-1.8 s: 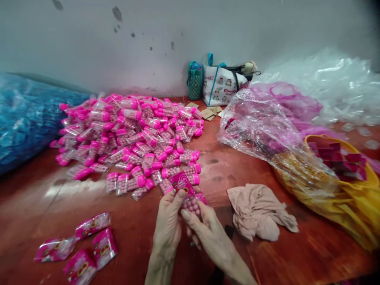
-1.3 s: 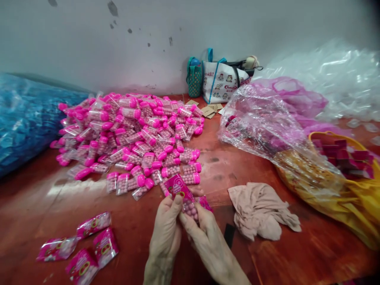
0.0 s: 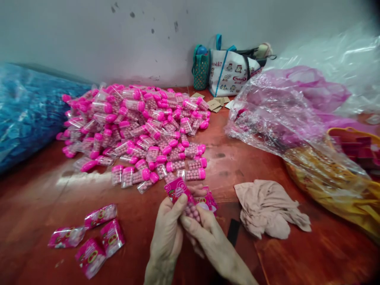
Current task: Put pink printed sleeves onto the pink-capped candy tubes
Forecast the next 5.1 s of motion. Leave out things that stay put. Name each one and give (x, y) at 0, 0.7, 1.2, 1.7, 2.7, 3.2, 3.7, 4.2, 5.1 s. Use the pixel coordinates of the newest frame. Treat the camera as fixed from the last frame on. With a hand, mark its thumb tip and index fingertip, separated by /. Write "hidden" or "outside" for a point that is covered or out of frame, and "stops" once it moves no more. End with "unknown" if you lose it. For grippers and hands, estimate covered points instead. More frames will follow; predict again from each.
pink-capped candy tube: (188, 206) (184, 204) (189, 202) (189, 199) (152, 231) (169, 247) hidden hidden hidden
pink printed sleeve: (179, 192) (175, 192) (185, 195) (186, 193) (151, 228) (169, 245) hidden hidden hidden
left hand: (189, 195)/(195, 190) (185, 199)/(191, 192) (189, 202)/(197, 206) (189, 198)/(201, 197) (155, 233)/(143, 214) (175, 246)/(167, 226) unknown
right hand: (187, 216)/(183, 220) (183, 216)/(182, 225) (189, 210)/(184, 212) (190, 210)/(185, 223) (172, 227)/(169, 242) (170, 225)/(168, 236) (175, 218)/(174, 235) (202, 201)/(199, 199) (211, 195)/(208, 200)

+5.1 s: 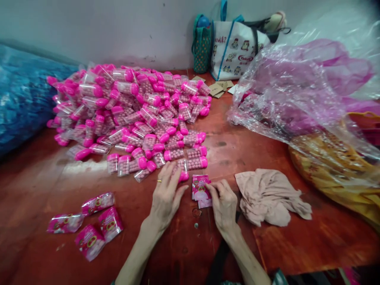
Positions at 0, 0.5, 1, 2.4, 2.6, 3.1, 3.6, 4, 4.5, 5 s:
pink printed sleeve: (201, 187) (201, 187) (201, 187) (200, 183) (200, 184) (205, 188) (205, 188) (210, 186) (216, 181) (210, 190)
left hand: (186, 186)/(187, 168) (262, 201)/(265, 184) (244, 198)/(250, 199) (191, 188)/(193, 184) (195, 188)/(194, 184) (200, 193)/(196, 185) (200, 193)/(197, 186) (201, 193)/(198, 186) (199, 197)/(197, 187) (205, 206)/(206, 205)
right hand: (211, 183)/(207, 189) (293, 199)/(284, 187) (262, 196)/(260, 186) (203, 185)/(201, 186) (204, 184)/(202, 188) (238, 198)/(241, 191) (226, 190)/(228, 192) (215, 186)/(217, 197) (222, 186)/(221, 196) (224, 191)/(227, 205)

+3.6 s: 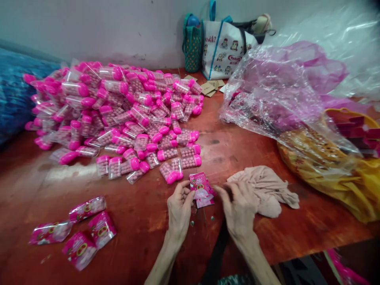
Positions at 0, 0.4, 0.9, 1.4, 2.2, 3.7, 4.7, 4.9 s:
pink printed sleeve: (199, 185) (204, 184) (210, 179) (204, 188) (197, 195) (184, 199) (143, 193) (141, 195)
left hand: (194, 191)/(192, 184) (195, 191)/(193, 184) (194, 195)/(191, 186) (200, 204)/(201, 203) (198, 194)/(196, 199) (183, 198)/(176, 199) (130, 189)/(133, 192) (131, 187)/(131, 191)
right hand: (220, 187)/(222, 189) (209, 184)/(211, 194) (216, 183)/(216, 193) (218, 187)/(221, 201) (197, 202)/(200, 209) (193, 198)/(189, 203) (171, 183)/(160, 175) (167, 191)/(152, 178)

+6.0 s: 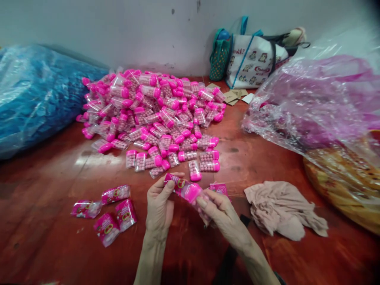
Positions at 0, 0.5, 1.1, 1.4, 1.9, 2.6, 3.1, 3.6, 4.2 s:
pink-capped candy tube: (198, 199) (209, 194) (212, 193) (210, 191) (204, 188) stops
pink printed sleeve: (178, 186) (191, 181) (198, 174) (199, 174) (196, 174) (193, 173) (201, 178) (199, 181) (200, 186)
left hand: (175, 180)/(178, 175) (191, 174)/(190, 169) (208, 186)/(210, 182) (208, 184)/(211, 181) (207, 185)/(214, 184) (198, 179)/(204, 180) (204, 188)/(208, 196) (204, 192)/(210, 200) (202, 191)/(206, 195)
right hand: (199, 198)/(199, 209) (208, 197)/(207, 204) (209, 196)/(206, 204) (208, 194)/(203, 195) (205, 194)/(198, 190) (201, 198)/(196, 196) (204, 196)/(203, 200) (203, 199)/(207, 216) (203, 196)/(204, 217)

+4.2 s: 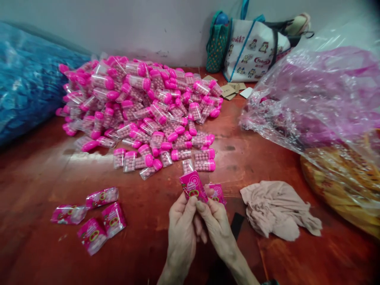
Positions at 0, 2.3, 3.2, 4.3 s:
pink-capped candy tube: (196, 193) hidden (105, 229) (105, 229)
pink printed sleeve: (194, 188) hidden (106, 227) (106, 227)
left hand: (196, 196)/(200, 199) (140, 213)/(134, 202) (207, 205)/(204, 184) (217, 203)/(212, 186)
right hand: (196, 201)/(197, 223) (264, 197)/(263, 209) (222, 199)/(218, 193) (230, 200)/(225, 207)

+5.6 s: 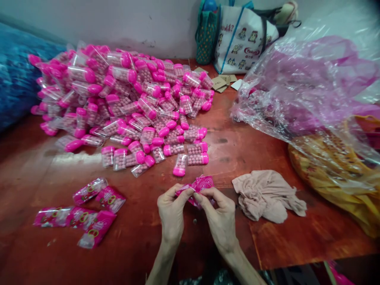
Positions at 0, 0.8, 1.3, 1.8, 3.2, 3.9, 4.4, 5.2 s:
pink-capped candy tube: (180, 165) (180, 165) (180, 165) (180, 165) (170, 192) (175, 189) (175, 191) (179, 189)
pink printed sleeve: (188, 194) (190, 193) (189, 201) (177, 207) (148, 185) (156, 180) (158, 175) (163, 172)
left hand: (191, 189)/(189, 191) (185, 191)/(180, 189) (182, 193)/(188, 200) (169, 192)/(170, 202) (134, 182)/(133, 184) (154, 175)/(157, 173) (161, 175)/(165, 173) (166, 176)/(177, 173)
right hand: (198, 194)/(197, 198) (196, 196)/(198, 188) (197, 199)/(194, 202) (179, 199)/(179, 210) (167, 196)/(172, 196) (176, 195)/(176, 186) (175, 195)/(174, 188) (178, 196)/(177, 186)

